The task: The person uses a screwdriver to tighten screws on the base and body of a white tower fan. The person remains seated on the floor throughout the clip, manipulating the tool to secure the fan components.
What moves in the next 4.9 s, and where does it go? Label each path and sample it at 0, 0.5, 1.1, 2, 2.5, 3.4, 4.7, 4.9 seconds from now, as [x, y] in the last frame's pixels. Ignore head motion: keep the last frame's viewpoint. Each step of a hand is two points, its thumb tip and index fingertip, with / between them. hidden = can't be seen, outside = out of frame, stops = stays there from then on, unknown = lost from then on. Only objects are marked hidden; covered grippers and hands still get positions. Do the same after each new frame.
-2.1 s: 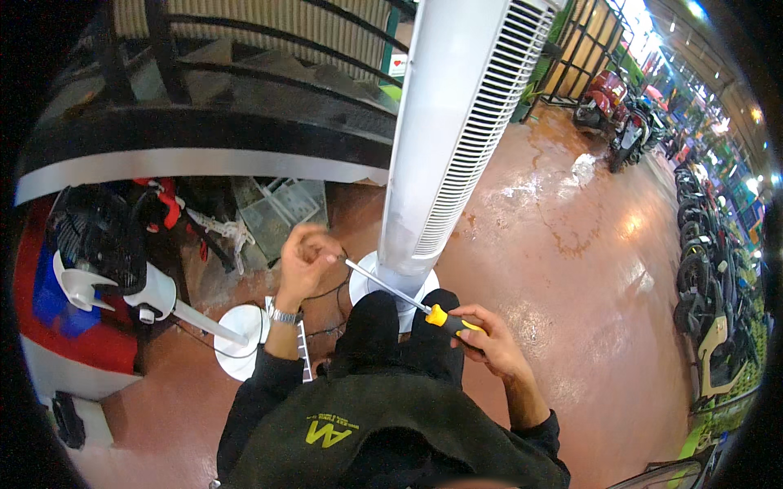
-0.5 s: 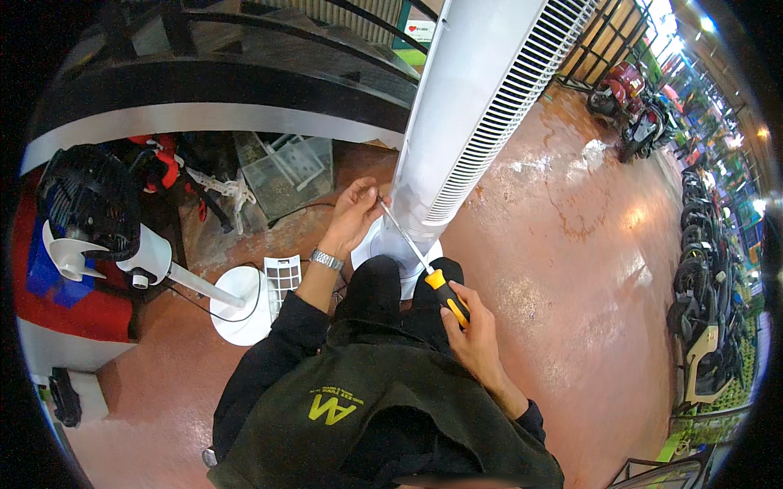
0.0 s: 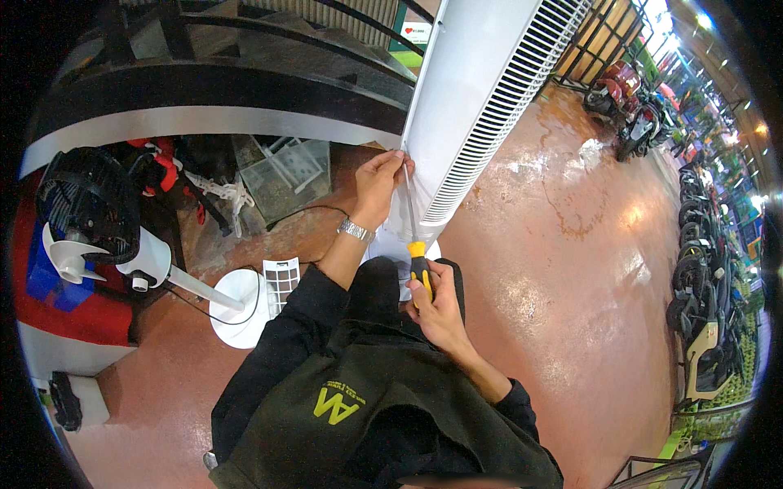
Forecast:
yellow and black screwdriver: [417, 249] [398, 226] [393, 203] [384, 196] stops
left hand: [399, 155]/[405, 156] [405, 153]/[408, 149] [394, 178]/[408, 187] [397, 172]/[403, 183] [396, 167]/[407, 182] [397, 164]/[399, 178] stops
right hand: [412, 282]/[420, 263] [383, 260]/[398, 244] [404, 225]/[394, 220] [377, 233]/[387, 220] [385, 222]/[372, 215] [376, 213]/[367, 210] stops

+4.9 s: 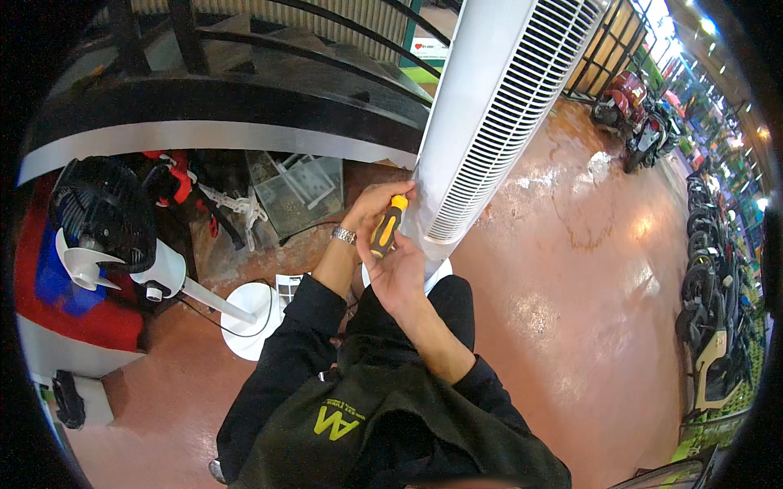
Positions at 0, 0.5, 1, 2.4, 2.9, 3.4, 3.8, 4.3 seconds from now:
yellow and black screwdriver: [398, 204] [395, 200] [393, 201] [400, 195] [398, 193] [399, 194] [399, 194] [406, 190]
left hand: [411, 183]/[413, 195] [409, 172]/[416, 185] [411, 169]/[418, 182] [416, 169]/[423, 182] [415, 166]/[422, 179] [414, 168]/[417, 180] [413, 173]/[418, 183] [422, 163]/[427, 179]
right hand: [394, 223]/[382, 223] [399, 213]/[384, 211] [395, 213]/[382, 209] [403, 210]/[386, 207] [404, 206]/[383, 205] [398, 210]/[385, 206] [400, 210]/[387, 204] [409, 205]/[397, 198]

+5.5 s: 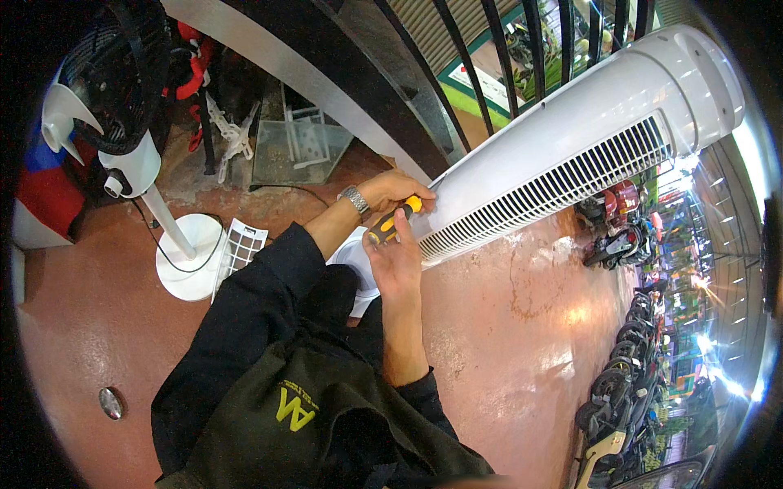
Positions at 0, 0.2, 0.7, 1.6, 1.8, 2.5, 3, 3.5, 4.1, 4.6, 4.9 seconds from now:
yellow and black screwdriver: [412, 205] [415, 205] [412, 202] [415, 205] [409, 205] [403, 211] [412, 212] [392, 223] [416, 333] [414, 347] [423, 348]
left hand: [435, 192]/[431, 203] [438, 195]/[435, 205] [436, 193]/[431, 204] [437, 193]/[429, 202] [435, 192]/[427, 201] [436, 194]/[423, 201] [440, 197]/[424, 205] [341, 174]/[343, 182] [255, 284]/[252, 282] [251, 286]/[253, 275] [296, 254]/[294, 247]
right hand: [408, 216]/[393, 209] [415, 215]/[400, 204] [408, 210]/[398, 200] [412, 212]/[402, 201] [402, 204]/[394, 206] [402, 195]/[399, 209] [419, 212]/[414, 221] [387, 210]/[379, 220] [404, 335]/[406, 341] [402, 356]/[402, 357] [412, 357]/[411, 349]

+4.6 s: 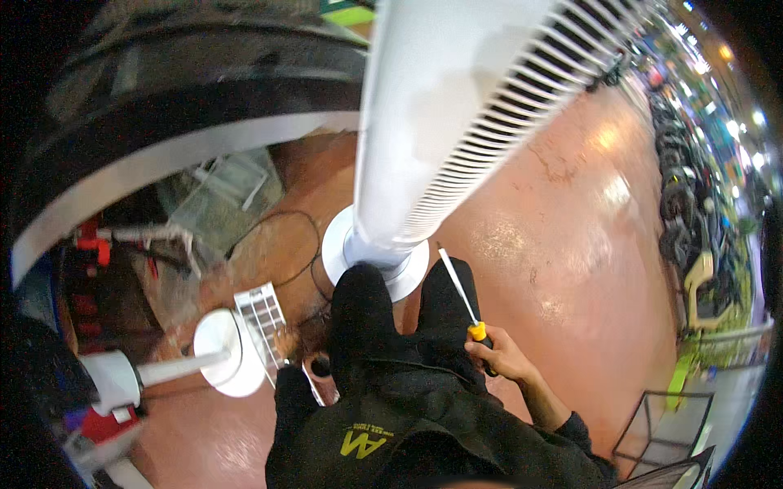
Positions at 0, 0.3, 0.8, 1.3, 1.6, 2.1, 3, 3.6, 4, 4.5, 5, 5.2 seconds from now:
yellow and black screwdriver: [477, 330] [487, 334] [495, 359] [499, 365] [505, 369] [498, 308] [498, 278] [490, 280] [494, 273] [491, 257] [472, 252] [484, 249]
small metal screw: hidden hidden [458, 261] [472, 279] [482, 259] [487, 194] [512, 177] [509, 177] [513, 175] hidden hidden hidden
left hand: [295, 326]/[291, 314] [308, 287]/[302, 279] [449, 262]/[462, 247] [475, 288]/[487, 249] [485, 273]/[502, 232] [486, 205]/[486, 192] [492, 204]/[491, 196] [486, 206]/[490, 199] [482, 204]/[485, 195] [477, 208]/[488, 203] [466, 213]/[473, 216] [472, 211]/[479, 214]
right hand: [468, 348]/[469, 347] [479, 352]/[474, 341] [490, 380]/[491, 345] [498, 388]/[490, 359] [502, 386]/[502, 355] [494, 326]/[487, 310] [501, 292]/[480, 282] [494, 296]/[474, 279] [496, 287]/[475, 277] [492, 269]/[470, 264] [452, 294]/[470, 264] [480, 291]/[476, 263]

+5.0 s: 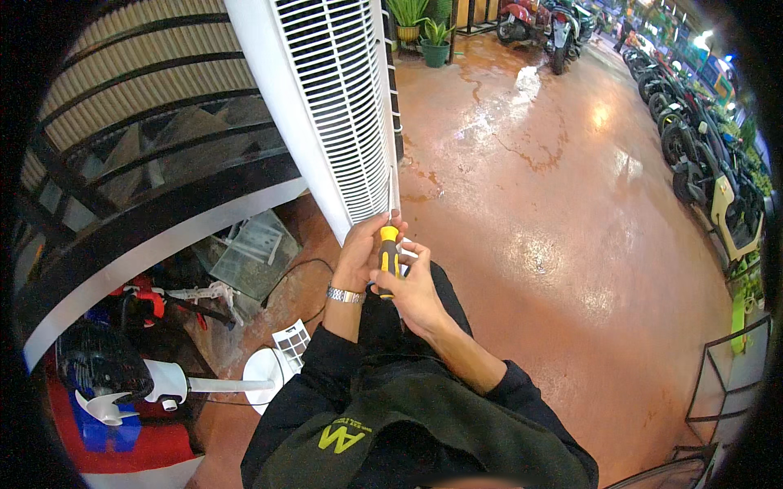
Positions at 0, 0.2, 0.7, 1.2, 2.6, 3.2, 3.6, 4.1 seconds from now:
yellow and black screwdriver: [389, 235] [391, 229] [403, 224] [407, 216] [414, 214] [418, 213] [416, 212] [413, 205]
left hand: [386, 212]/[397, 213] [389, 209]/[401, 210] [395, 207]/[407, 206] [398, 199]/[409, 197] [407, 200]/[420, 200] [407, 199]/[420, 199] [408, 199]/[422, 200] [403, 193]/[419, 195]
right hand: [380, 268]/[396, 246] [394, 257]/[396, 242] [419, 236]/[402, 243] [416, 241]/[416, 232] [418, 246]/[434, 225] [424, 238]/[442, 219] [423, 239]/[436, 216] [414, 239]/[419, 214]

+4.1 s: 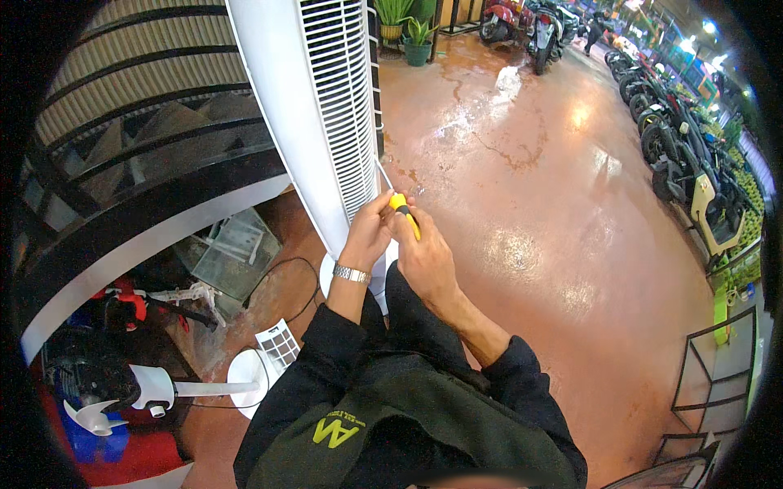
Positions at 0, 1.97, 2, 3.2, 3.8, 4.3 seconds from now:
left hand: [386, 190]/[402, 192] [256, 147]/[275, 135] stops
right hand: [400, 235]/[404, 210] [404, 219]/[400, 207] [408, 215]/[401, 205] [416, 213]/[407, 198] [412, 222]/[409, 201] [414, 209]/[410, 206]

